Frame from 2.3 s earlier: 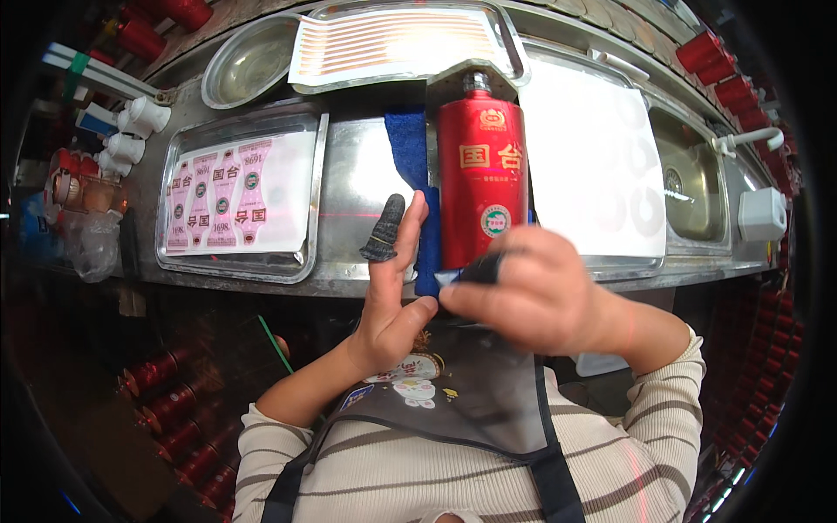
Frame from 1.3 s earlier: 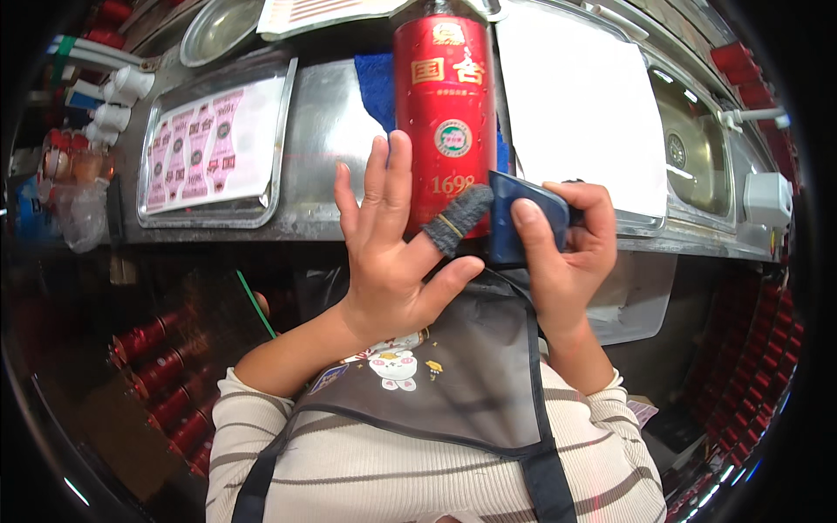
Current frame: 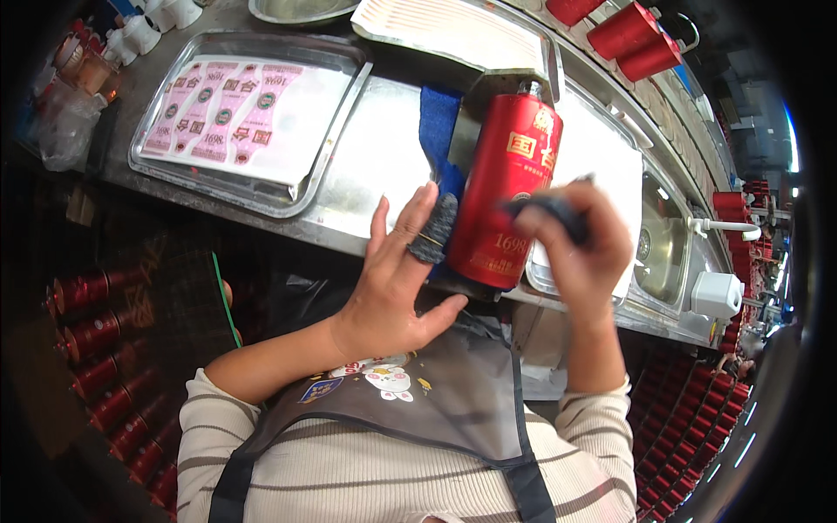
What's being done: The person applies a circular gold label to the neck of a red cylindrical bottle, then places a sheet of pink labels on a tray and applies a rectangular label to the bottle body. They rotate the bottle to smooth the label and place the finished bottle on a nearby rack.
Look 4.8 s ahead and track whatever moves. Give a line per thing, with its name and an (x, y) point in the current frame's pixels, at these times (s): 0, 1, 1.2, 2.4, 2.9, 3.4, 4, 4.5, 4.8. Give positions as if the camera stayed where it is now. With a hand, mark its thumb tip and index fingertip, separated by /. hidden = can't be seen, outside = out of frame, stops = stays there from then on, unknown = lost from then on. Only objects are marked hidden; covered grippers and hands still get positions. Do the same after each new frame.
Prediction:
red bottle with gold lettering: (506, 183) (516, 185) (522, 184) (517, 186) (508, 184) (505, 183) (505, 186) (519, 185) (538, 167)
dark blue squeegee: (549, 214) (571, 179) (573, 186) (558, 157) (561, 289) (536, 288) (519, 159) (590, 183) (561, 202)
left hand: (454, 304)/(455, 211) (492, 301)/(499, 182) (494, 310)/(500, 179) (490, 262)/(495, 211) (491, 290)/(493, 234) (459, 286)/(446, 249) (415, 272)/(425, 213) (493, 253)/(487, 209) (404, 45)/(385, 48)
right hand: (526, 198)/(544, 182) (573, 157)/(578, 173) (574, 163)/(579, 174) (547, 171)/(563, 158) (549, 286)/(570, 281) (546, 274)/(554, 281) (502, 156)/(523, 140) (585, 172)/(591, 176) (568, 182)/(577, 189)

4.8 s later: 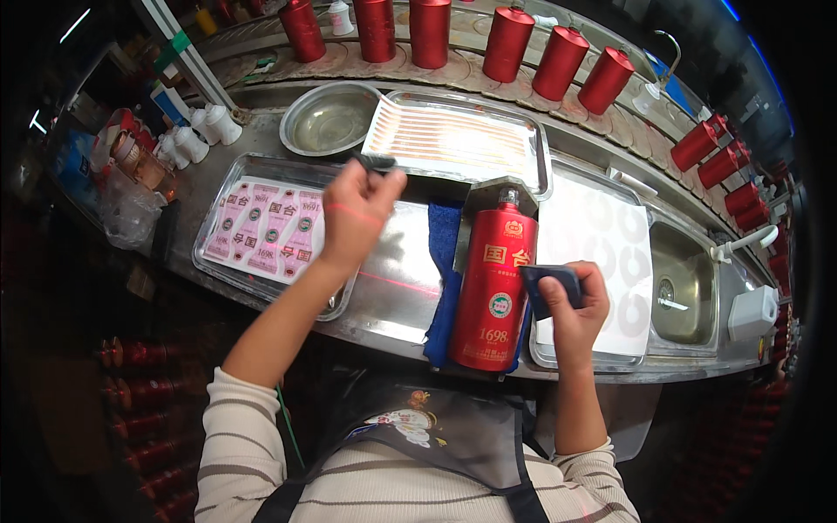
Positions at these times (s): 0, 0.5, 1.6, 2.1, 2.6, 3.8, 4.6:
red bottle with gold lettering: (494, 288) (494, 288) (494, 288) (494, 288) (494, 288) (517, 273) (517, 275)
dark blue squeegee: (551, 288) (588, 303) hidden (548, 391) (551, 388) (534, 389) (535, 391)
thin gold label strip: hidden hidden (487, 351) (487, 337) (492, 335) (499, 338) (500, 339)
left hand: (402, 174)/(389, 178) (368, 115)/(353, 109) (439, 340)/(427, 301) (439, 330)/(430, 298) (447, 327)/(438, 297) (489, 334)/(466, 268) (488, 335)/(466, 270)
right hand: (554, 269)/(565, 272) (591, 273)/(589, 283) (533, 359)/(537, 363) (531, 341)/(536, 347) (538, 334)/(541, 342) (517, 334)/(532, 343) (517, 336)/(531, 344)

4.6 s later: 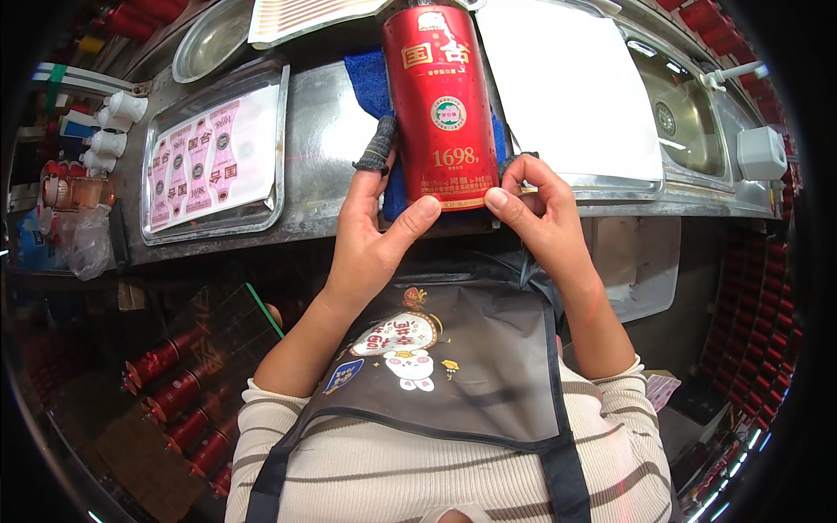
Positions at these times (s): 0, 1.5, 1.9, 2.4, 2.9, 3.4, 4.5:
red bottle with gold lettering: (441, 105) (417, 111) (381, 126) (347, 140) (381, 137) (410, 126) (443, 114)
dark blue squeegee: (527, 265) hidden (534, 267) (536, 269) (536, 265) hidden (555, 280)
thin gold label strip: (462, 203) (449, 209) (455, 214) (467, 209) (480, 202) (462, 203) (467, 210)
left hand: (439, 200)/(394, 128) (468, 224)/(407, 137) (475, 215)/(423, 144) (419, 215)/(406, 163) (446, 261)/(432, 236) (446, 258)/(425, 221) (433, 248)/(419, 202)
right hand: (484, 194)/(510, 203) (484, 199)/(513, 203) (501, 200)/(521, 189) (506, 197)/(525, 189) (504, 193)/(524, 188) (486, 193)/(512, 190) (517, 213)/(525, 223)

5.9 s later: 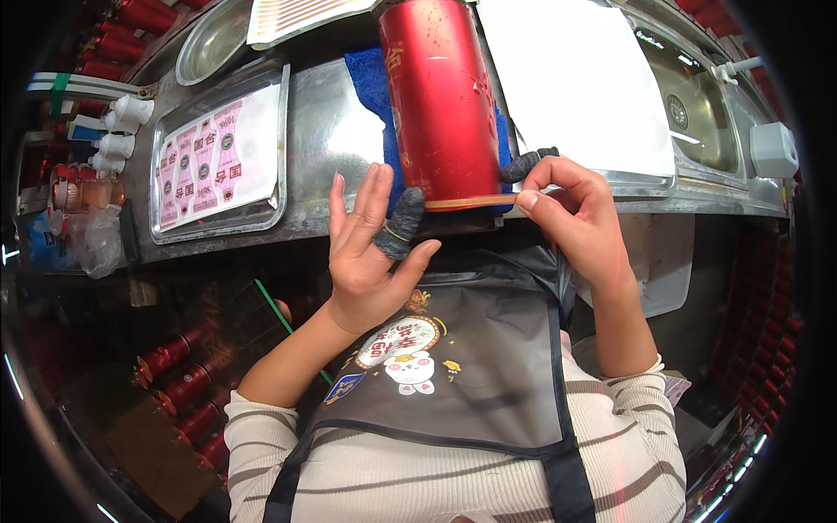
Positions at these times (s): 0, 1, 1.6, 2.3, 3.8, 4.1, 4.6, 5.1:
dark blue squeegee: (560, 268) (556, 267) (556, 262) (559, 269) (527, 268) (517, 287) (494, 229) hidden
left hand: (428, 244)/(417, 204) (420, 236)/(411, 196) (476, 217)/(464, 209) (444, 233)/(436, 203) (458, 221)/(470, 202) (463, 212)/(436, 141) (423, 241)/(410, 203) (421, 240)/(416, 202)
right hand: (521, 197)/(529, 203) (516, 196)/(523, 202) (515, 191)/(519, 193) (515, 195)/(521, 202) (501, 195)/(512, 165) (494, 223)/(508, 178) (444, 204)/(493, 148) (449, 205)/(495, 145)

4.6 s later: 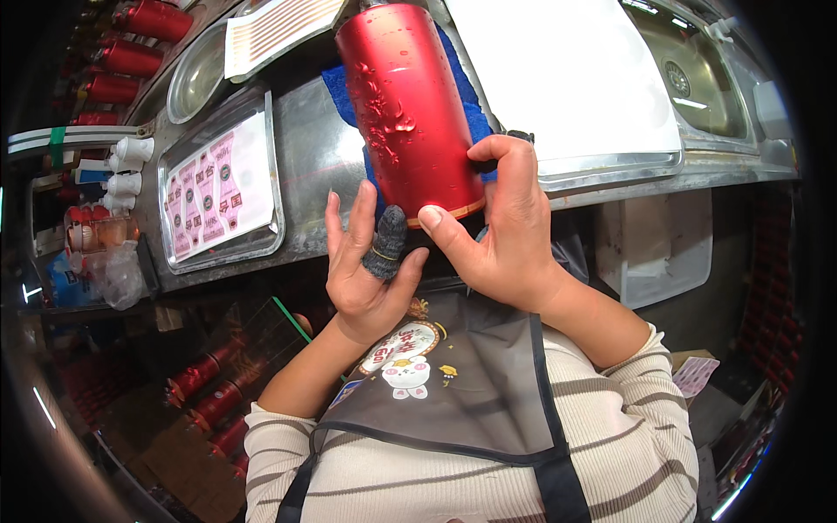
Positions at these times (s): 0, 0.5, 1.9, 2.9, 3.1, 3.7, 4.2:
red bottle with gold lettering: (412, 111) (411, 111) (397, 113) (417, 109) (417, 109) (405, 155) (222, 440)
dark blue squeegee: (481, 235) hidden (505, 263) hidden hidden hidden hidden
thin gold label strip: (458, 213) (464, 211) (448, 214) (445, 216) (445, 216) (503, 256) hidden
left hand: (419, 250)/(400, 216) (416, 251)/(403, 215) (452, 201)/(433, 129) (333, 189)/(328, 135) (271, 94)/(298, 91) (280, 67)/(296, 63) (209, 444)/(210, 450)
right hand: (427, 216)/(472, 151) (431, 216)/(472, 149) (481, 253)/(471, 238) (428, 292)/(399, 280) (455, 264)/(441, 233) (482, 255)/(462, 132) (351, 248)/(259, 207)

